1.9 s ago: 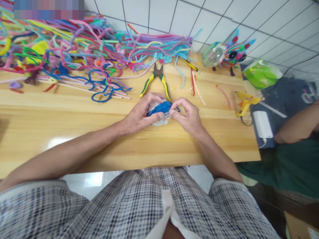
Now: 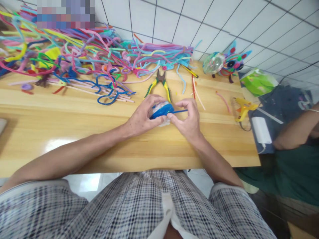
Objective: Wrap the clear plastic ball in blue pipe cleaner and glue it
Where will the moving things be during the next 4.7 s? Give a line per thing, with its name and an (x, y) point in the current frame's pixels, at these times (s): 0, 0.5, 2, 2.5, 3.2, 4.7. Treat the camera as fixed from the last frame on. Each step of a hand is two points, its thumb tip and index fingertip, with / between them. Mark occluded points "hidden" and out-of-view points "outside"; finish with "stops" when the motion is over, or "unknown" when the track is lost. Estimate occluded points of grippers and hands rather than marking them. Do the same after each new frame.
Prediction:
left hand: (167, 118)/(166, 102) (165, 120)/(164, 100) (165, 123)/(168, 100) (163, 126)/(169, 97) (163, 131)/(169, 99) (165, 121)/(167, 101)
right hand: (168, 113)/(175, 108) (164, 115)/(178, 103) (170, 109)/(173, 110) (169, 109)/(173, 107) (169, 109)/(173, 107) (172, 108)/(175, 109)

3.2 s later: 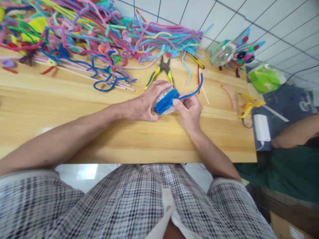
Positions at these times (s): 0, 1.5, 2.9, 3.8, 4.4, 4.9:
left hand: (164, 123)/(173, 89) (168, 113)/(171, 91) (166, 111)/(171, 93) (164, 112)/(170, 92) (167, 106)/(167, 90) (166, 108)/(173, 92)
right hand: (174, 99)/(177, 98) (177, 99)/(179, 101) (179, 104)/(187, 85) (173, 103)/(175, 105) (172, 100)/(174, 93) (172, 99)/(174, 91)

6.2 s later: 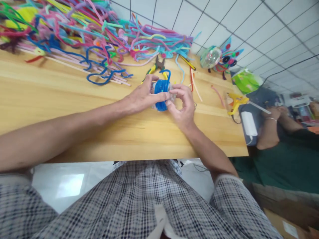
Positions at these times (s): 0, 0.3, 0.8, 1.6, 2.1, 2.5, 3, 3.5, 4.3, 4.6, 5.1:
yellow hot glue gun: (237, 101) (237, 101) (237, 101) (237, 101) (237, 101) (237, 101) (240, 99) (223, 87) (193, 104) (195, 102) (195, 103)
left hand: (168, 96)/(162, 81) (166, 90)/(161, 87) (164, 92)/(158, 86) (164, 89)/(160, 82) (164, 103)/(160, 80) (161, 103)/(159, 78) (163, 101)/(158, 81) (162, 97)/(156, 78) (163, 102)/(160, 79) stops
right hand: (166, 102)/(168, 93) (168, 100)/(168, 89) (167, 102)/(168, 89) (163, 103)/(165, 86) (163, 105)/(168, 89) (195, 89)/(195, 84) (232, 100)/(239, 105) (208, 96)/(207, 95) (185, 110)/(183, 104) (187, 110)/(187, 102) (187, 111)/(186, 104)

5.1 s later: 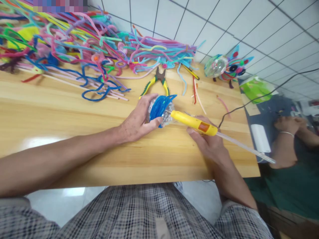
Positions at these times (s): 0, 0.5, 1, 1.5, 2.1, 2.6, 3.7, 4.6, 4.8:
yellow hot glue gun: (195, 124) (195, 125) (194, 126) (198, 124) (259, 115) hidden (245, 122) stops
left hand: (161, 121)/(160, 96) (161, 122)/(160, 96) (162, 121)/(160, 97) (162, 121)/(160, 96) (158, 121)/(156, 95) (160, 122)/(158, 96) (162, 123)/(162, 97) (162, 127)/(167, 102) (162, 127)/(167, 103)
right hand: (187, 130)/(186, 123) (188, 131)/(185, 125) (186, 131)/(183, 124) (188, 129)/(188, 127) (247, 114)/(245, 117) unknown

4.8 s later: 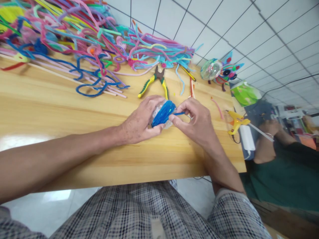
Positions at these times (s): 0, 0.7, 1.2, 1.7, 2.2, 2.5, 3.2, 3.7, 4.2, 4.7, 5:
clear plastic ball wrapped in blue pipe cleaner: (163, 114) (163, 114) (162, 113) (162, 115) (161, 114) (161, 113) (161, 113) (158, 113) stops
left hand: (161, 126)/(167, 102) (161, 126)/(167, 102) (161, 126)/(168, 102) (164, 122)/(165, 103) (163, 118)/(163, 101) (162, 115)/(161, 99) (159, 109)/(161, 99) (150, 91)/(150, 93) (145, 86)/(140, 101) (152, 91)/(145, 97) (150, 86)/(144, 97)
right hand: (171, 115)/(177, 116) (172, 113)/(176, 115) (171, 113)/(175, 114) (167, 114)/(174, 115) (168, 110)/(175, 109) (182, 99)/(184, 94) (170, 114)/(162, 111) stops

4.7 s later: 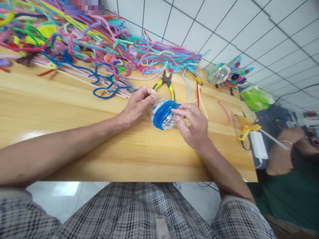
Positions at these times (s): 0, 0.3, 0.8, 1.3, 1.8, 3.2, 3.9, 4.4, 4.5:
left hand: (159, 94)/(153, 99) (157, 90)/(152, 100) (170, 114)/(165, 103) (168, 112)/(166, 104) (167, 112)/(166, 104) (165, 100)/(160, 94) (170, 101)/(157, 106) (171, 116)/(172, 116) (171, 122)/(174, 109)
right hand: (175, 116)/(169, 112) (175, 116)/(169, 113) (175, 118)/(167, 114) (185, 108)/(183, 102) (188, 105)/(191, 103) (163, 129)/(173, 105) stops

